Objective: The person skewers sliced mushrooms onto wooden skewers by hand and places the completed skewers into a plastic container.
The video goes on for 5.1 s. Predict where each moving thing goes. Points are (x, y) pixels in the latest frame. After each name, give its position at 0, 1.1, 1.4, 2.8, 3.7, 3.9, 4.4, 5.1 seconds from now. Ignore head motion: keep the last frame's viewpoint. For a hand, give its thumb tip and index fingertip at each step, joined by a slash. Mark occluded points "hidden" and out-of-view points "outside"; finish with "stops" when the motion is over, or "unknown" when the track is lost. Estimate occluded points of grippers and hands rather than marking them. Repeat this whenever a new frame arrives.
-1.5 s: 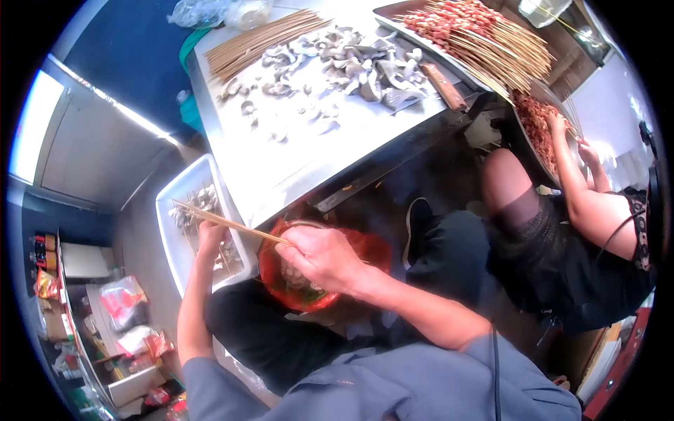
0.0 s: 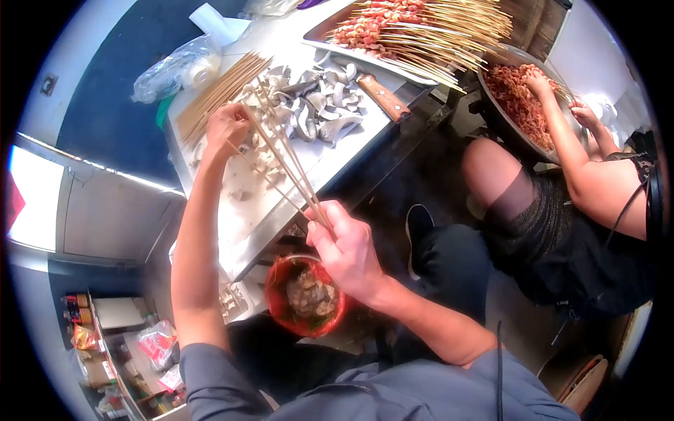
bunch of bare wooden skewers: (292, 168) (268, 197) (261, 197) (279, 177) (268, 189) (269, 190) (279, 175) (275, 180)
wooden skewer for mushrooms: (280, 193) (251, 213) (249, 216) (264, 196) (257, 211) (260, 212) (260, 193) (258, 200)
large gray mushroom slice: (243, 114) (211, 177) (207, 184) (265, 190) (256, 205) (258, 206) (263, 191) (259, 198)
gray mushroom slice: hidden hidden hidden (222, 128) (214, 187) (229, 186) (252, 186) (248, 194)
left hand: (244, 122)/(247, 119) (205, 182)/(203, 178) (201, 189)/(194, 185) (220, 123)/(219, 124) (204, 181)/(204, 178) (222, 188)/(219, 189) (209, 120)/(211, 113) (225, 113)/(229, 102)
right hand: (313, 224)/(311, 217) (292, 242)/(291, 240) (289, 245)/(288, 244) (302, 230)/(302, 228) (294, 240)/(291, 238) (296, 241)/(294, 239) (302, 230)/(299, 229) (300, 235)/(301, 234)

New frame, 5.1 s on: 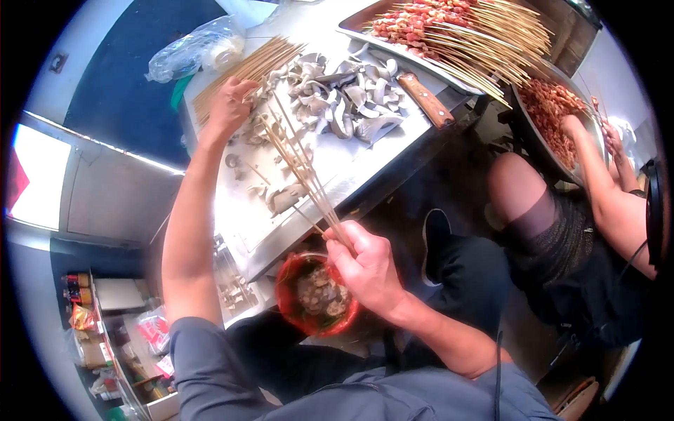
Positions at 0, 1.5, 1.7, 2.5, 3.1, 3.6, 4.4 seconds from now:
wooden skewer for mushrooms: (286, 200) (280, 204) (276, 208) (279, 208) (284, 212) (279, 213) (294, 200)
large gray mushroom slice: (288, 198) (284, 204) (279, 209) (279, 209) (284, 210) (280, 210) (296, 202)
gray mushroom slice: (275, 193) (272, 199) (268, 203) (269, 202) (272, 204) (268, 207) (284, 192)
gray mushroom slice: hidden hidden hidden (226, 83) (237, 170) (233, 178) (274, 188)
left hand: (249, 98)/(254, 87) (238, 133)/(236, 132) (240, 135)/(239, 133) (227, 76)/(224, 79) (232, 178)/(223, 167) (229, 183)/(222, 177) (256, 119)/(251, 117)
right hand: (331, 242)/(331, 241) (326, 246)/(326, 247) (327, 248)/(326, 247) (327, 249)/(326, 247) (326, 253)/(324, 250) (322, 254)/(318, 250) (334, 243)/(330, 244)

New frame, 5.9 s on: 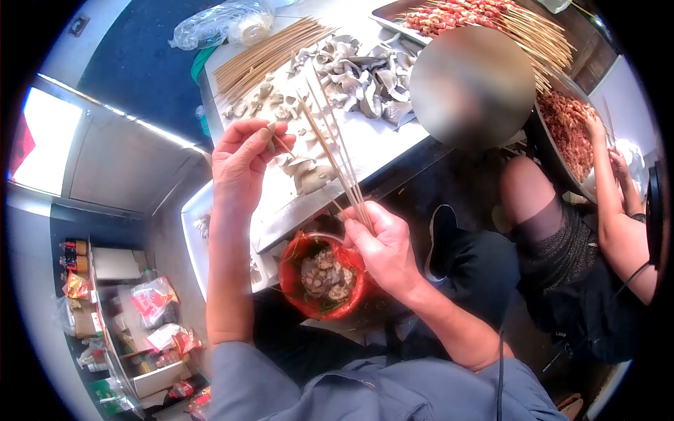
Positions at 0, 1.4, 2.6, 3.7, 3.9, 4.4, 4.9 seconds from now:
bunch of bare wooden skewers: (338, 158) (345, 155) (372, 143) (364, 143) (363, 147) (348, 156) (350, 157)
wooden skewer for mushrooms: (313, 178) (320, 173) (356, 192) (339, 165) (336, 168) (319, 171) (319, 173)
large gray mushroom slice: (317, 180) (324, 177) (358, 204) (346, 176) (344, 177) (329, 185) (329, 187)
small mushroom slice: (271, 133) (306, 156) hidden hidden hidden hidden hidden
pale mushroom slice: hidden (279, 130) (352, 175) (332, 154) (330, 158) (315, 167) (314, 168)
gray mushroom slice: hidden hidden hidden (284, 61) (283, 78) (290, 125) (290, 134)
left hand: (259, 132)/(263, 123) (264, 121)/(273, 117) (349, 176)/(342, 170) (283, 56)/(284, 57) (279, 74)/(277, 69) (283, 132)/(282, 122) (292, 138)/(294, 121)
right hand: (351, 221)/(346, 221) (357, 218)/(352, 218) (371, 206)/(361, 199) (366, 207)/(360, 204) (365, 209)/(360, 205) (352, 217)/(348, 215) (351, 218)/(346, 215)

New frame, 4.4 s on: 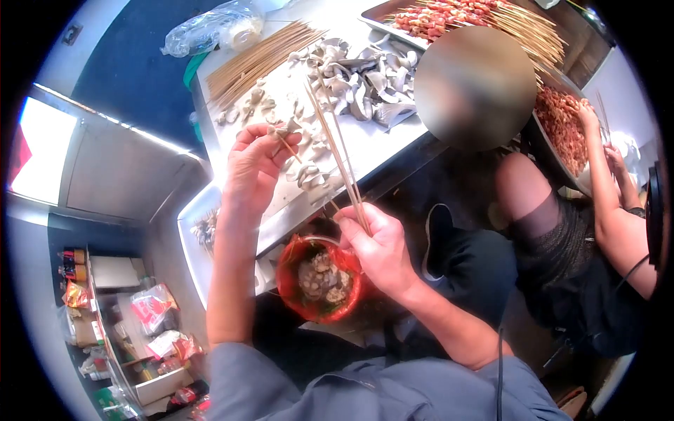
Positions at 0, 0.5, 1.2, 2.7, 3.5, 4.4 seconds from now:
bunch of bare wooden skewers: (339, 160) (341, 160) (345, 158) (356, 150) (355, 154) (339, 162)
wooden skewer for mushrooms: (311, 176) (311, 178) (314, 173) (325, 165) (320, 166) (303, 181)
large gray mushroom slice: (320, 189) (320, 191) (324, 187) (334, 180) (332, 185) (316, 199)
gray mushroom slice: (280, 131) (281, 140) (274, 139) (309, 159) (306, 156) (289, 180)
small mushroom slice: hidden hidden hidden (296, 56) (282, 80) (271, 145)
left hand: (273, 138)/(273, 127) (282, 144)/(284, 126) (268, 138)/(270, 121) (296, 55)/(293, 57) (270, 78)/(274, 73) (254, 146)/(259, 141)
right hand: (345, 221)/(341, 218) (344, 221)/(338, 219) (347, 219)/(341, 216) (360, 212)/(355, 211) (356, 214)/(351, 215) (342, 225)/(336, 227)

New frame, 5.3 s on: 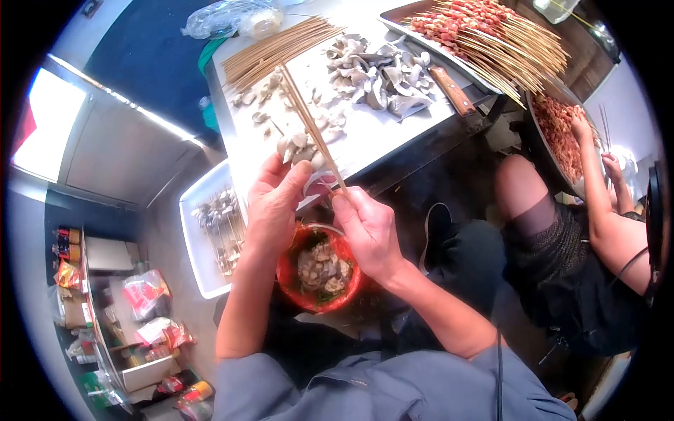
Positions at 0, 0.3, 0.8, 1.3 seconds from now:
bunch of bare wooden skewers: (316, 135) (296, 155) (319, 135) (450, 116)
wooden skewer for mushrooms: (304, 160) (262, 172) (293, 150) (415, 102)
small mushroom slice: (288, 146) (239, 155) (268, 129) hidden
left hand: (302, 161)/(307, 145) (252, 173)/(255, 152) (252, 155)/(268, 146) (382, 78)/(397, 66)
right hand: (337, 198)/(336, 205) (318, 210)/(319, 217) (334, 200)/(332, 201) (427, 161)/(416, 162)

